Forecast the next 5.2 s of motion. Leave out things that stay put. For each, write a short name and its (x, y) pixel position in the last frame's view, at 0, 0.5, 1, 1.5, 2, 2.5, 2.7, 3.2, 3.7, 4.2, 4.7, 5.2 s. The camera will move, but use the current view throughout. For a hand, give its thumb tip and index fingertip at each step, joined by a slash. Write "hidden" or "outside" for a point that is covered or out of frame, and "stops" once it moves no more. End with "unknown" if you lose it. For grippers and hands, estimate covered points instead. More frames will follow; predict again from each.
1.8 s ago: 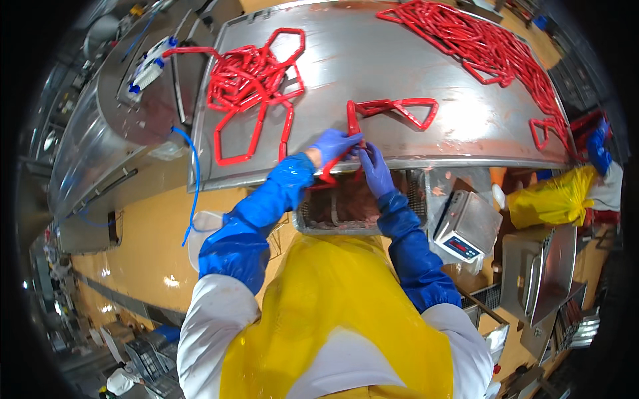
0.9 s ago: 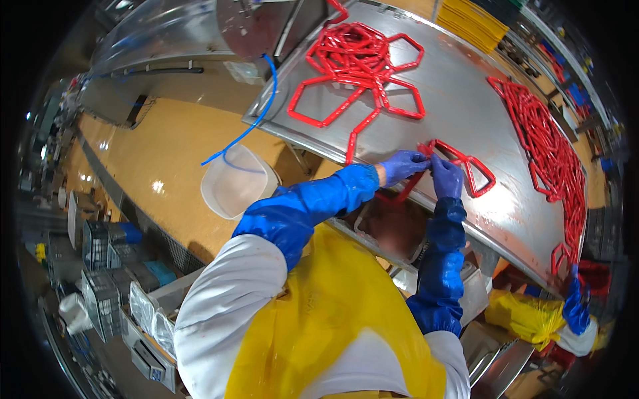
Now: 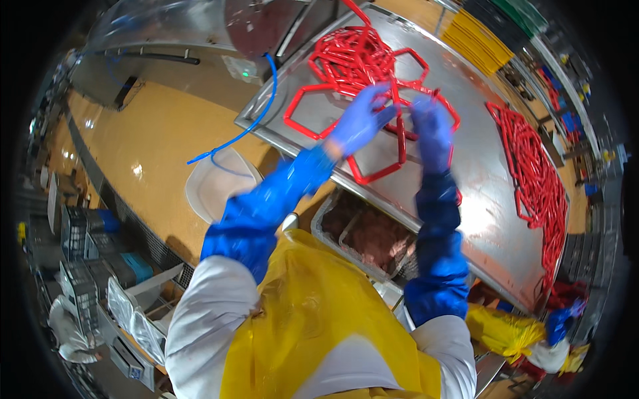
long tangled chain of red sausages: (354, 62) (315, 58) (315, 58) (331, 64) (358, 81) stops
short chain of red sausages: (449, 125) (452, 145) stops
left hand: (390, 104)/(391, 89) (220, 190)/(227, 184) outside (245, 199)/(241, 194) (217, 274)/(249, 267) (259, 212)/(252, 202) (252, 214)/(243, 203) (256, 208)/(245, 199) (254, 207)/(244, 201) (255, 207)/(243, 199) (255, 208)/(244, 200) (237, 178)/(246, 189)
right hand: (415, 109)/(416, 102) (235, 185)/(229, 193) outside (326, 36)/(323, 38) (261, 227)/(262, 223) (386, 241)/(387, 239) (413, 205)/(412, 208) (414, 205)/(415, 209) (413, 206)/(415, 209) (413, 206)/(415, 209) (413, 205)/(415, 209) (384, 200)/(387, 198)

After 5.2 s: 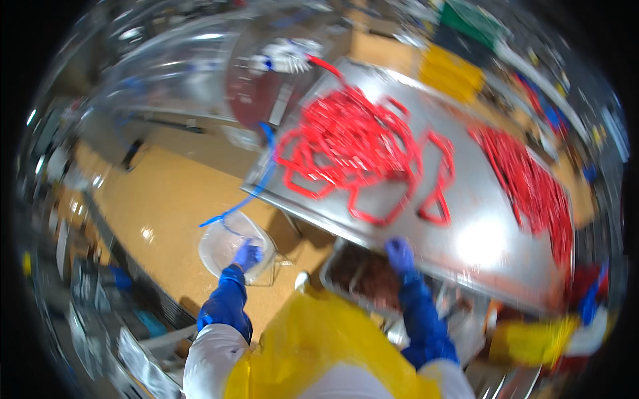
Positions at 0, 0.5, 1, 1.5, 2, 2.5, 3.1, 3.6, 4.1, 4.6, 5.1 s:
left hand: (250, 236)/(259, 246) (308, 317)/(312, 307) (284, 276)/(285, 277) (268, 276)/(258, 264) (267, 273)/(256, 263) (266, 273)/(256, 263) (267, 273)/(257, 264) (266, 272)/(256, 264) (267, 268)/(258, 260) (349, 159)/(340, 157) (367, 167)/(358, 164)
right hand: (387, 244)/(390, 241) (363, 327)/(355, 322) (411, 238)/(410, 241) (401, 241)/(405, 246) (407, 241)/(406, 243) (407, 241)/(406, 243) (408, 242)/(406, 244) (407, 242)/(405, 244) (407, 242)/(406, 244) (376, 254)/(376, 250) (377, 193)/(379, 193)

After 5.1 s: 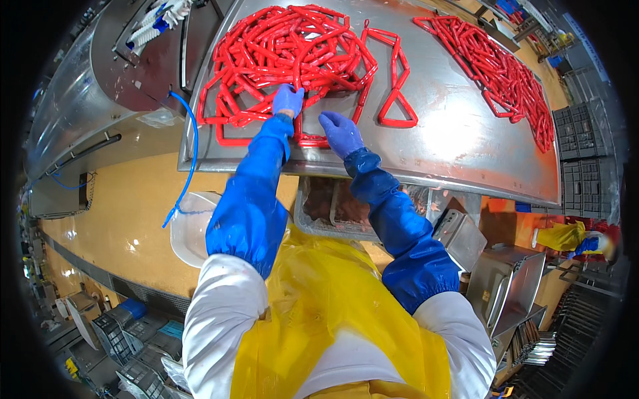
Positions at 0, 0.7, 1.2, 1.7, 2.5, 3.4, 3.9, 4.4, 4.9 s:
long tangled chain of red sausages: (285, 58) (294, 67) (296, 67) (296, 69) (301, 66) (281, 67) (288, 67) (286, 64) (282, 67)
loop of red sausage links: hidden hidden hidden hidden (292, 193) (451, 192) (390, 131) (353, 156) (349, 148)
left hand: (304, 89)/(292, 88) (373, 164)/(372, 159) (365, 226)/(364, 220) (357, 214)/(371, 204) (141, 237)/(149, 255) (357, 100)/(365, 97) (335, 111)/(338, 117) (319, 130)/(327, 139) (342, 121)/(335, 115)
right hand: (322, 118)/(325, 115) (380, 164)/(377, 160) (393, 152)/(403, 152) (358, 212)/(356, 209) (387, 119)/(382, 125) (525, 235)/(519, 220) (339, 133)/(341, 127) (333, 134)/(334, 132) (351, 111)/(353, 120)

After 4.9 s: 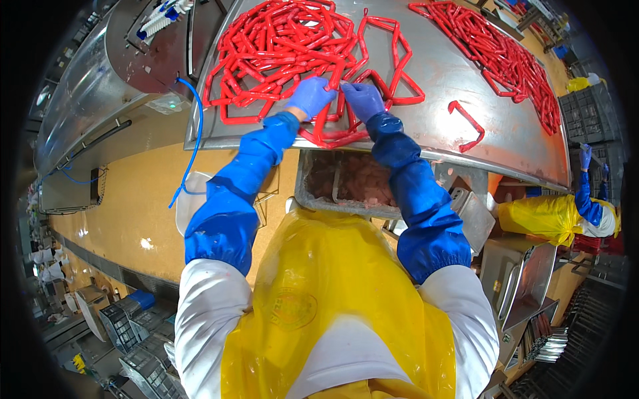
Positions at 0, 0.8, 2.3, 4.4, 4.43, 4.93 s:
loop of red sausage links: (344, 118) (355, 109) (346, 115) (354, 110) (353, 110) (364, 126)
left hand: (335, 93)/(329, 88) (343, 91)/(338, 96) (332, 88)/(340, 92) (345, 94)/(351, 93) (345, 94)/(351, 93) (348, 93)/(352, 83)
right hand: (343, 82)/(346, 92) (363, 93)/(364, 91) (340, 88)/(341, 82) (377, 79)/(368, 88) (375, 82)/(367, 90) (355, 91)/(353, 98)

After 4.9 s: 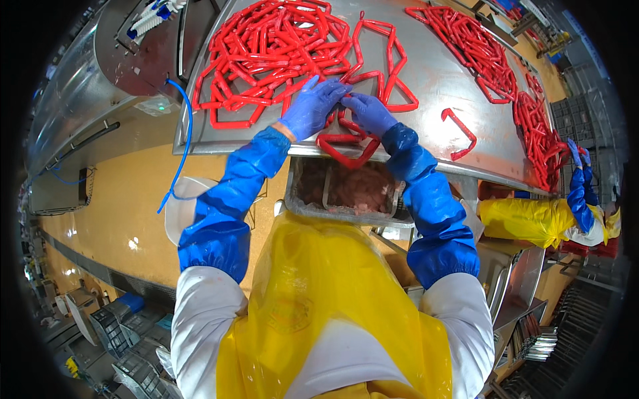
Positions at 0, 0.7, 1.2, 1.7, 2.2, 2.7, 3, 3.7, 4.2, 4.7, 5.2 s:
loop of red sausage links: (354, 135) (374, 108) (410, 144) (449, 138) (502, 177) (545, 232) (492, 207) (513, 241) (496, 227) (473, 223) (469, 223)
left hand: (339, 100)/(343, 91) (322, 128)/(319, 125) (360, 164)/(367, 147) (356, 167)/(352, 165) (333, 176)/(325, 167) (386, 153)/(387, 145) (365, 207)/(364, 199) (412, 215)/(414, 196) (450, 209)/(444, 204) (438, 209)/(432, 194) (427, 191)/(422, 175)
right hand: (346, 99)/(343, 105) (340, 129)/(341, 130) (410, 134)/(407, 130) (356, 164)/(354, 161) (368, 191)/(367, 187) (421, 74)/(408, 78) (536, 108)/(519, 112) (428, 230)/(438, 216) (476, 237)/(479, 239) (470, 237)/(474, 244) (472, 241)/(477, 245)

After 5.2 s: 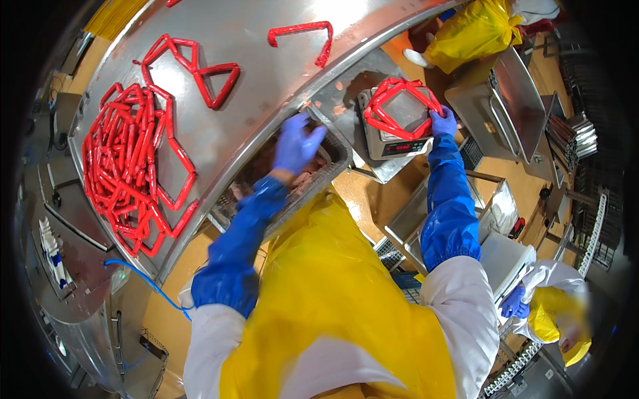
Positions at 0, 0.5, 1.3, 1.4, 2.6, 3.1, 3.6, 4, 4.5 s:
long tangled chain of red sausages: (125, 165) (125, 165) (128, 162) (128, 163) (113, 174) (122, 171) (122, 177) (121, 167) (123, 169)
loop of red sausage links: (402, 108) (406, 114) (394, 133) stops
left hand: (321, 129)/(306, 117) (384, 118)/(366, 109) (166, 201)/(151, 208) (174, 211)/(165, 214) (143, 177)/(143, 174) (180, 194)/(174, 186) (236, 155)/(241, 159) (221, 149)/(231, 158) (209, 145)/(213, 136)
right hand: (431, 111)/(440, 109) (428, 122)/(437, 118) (251, 198)/(250, 188) (219, 218)/(214, 201) (247, 100)/(253, 113) (230, 81)/(238, 87) (232, 140)/(232, 151) (243, 176)/(250, 171) (214, 144)/(199, 122)

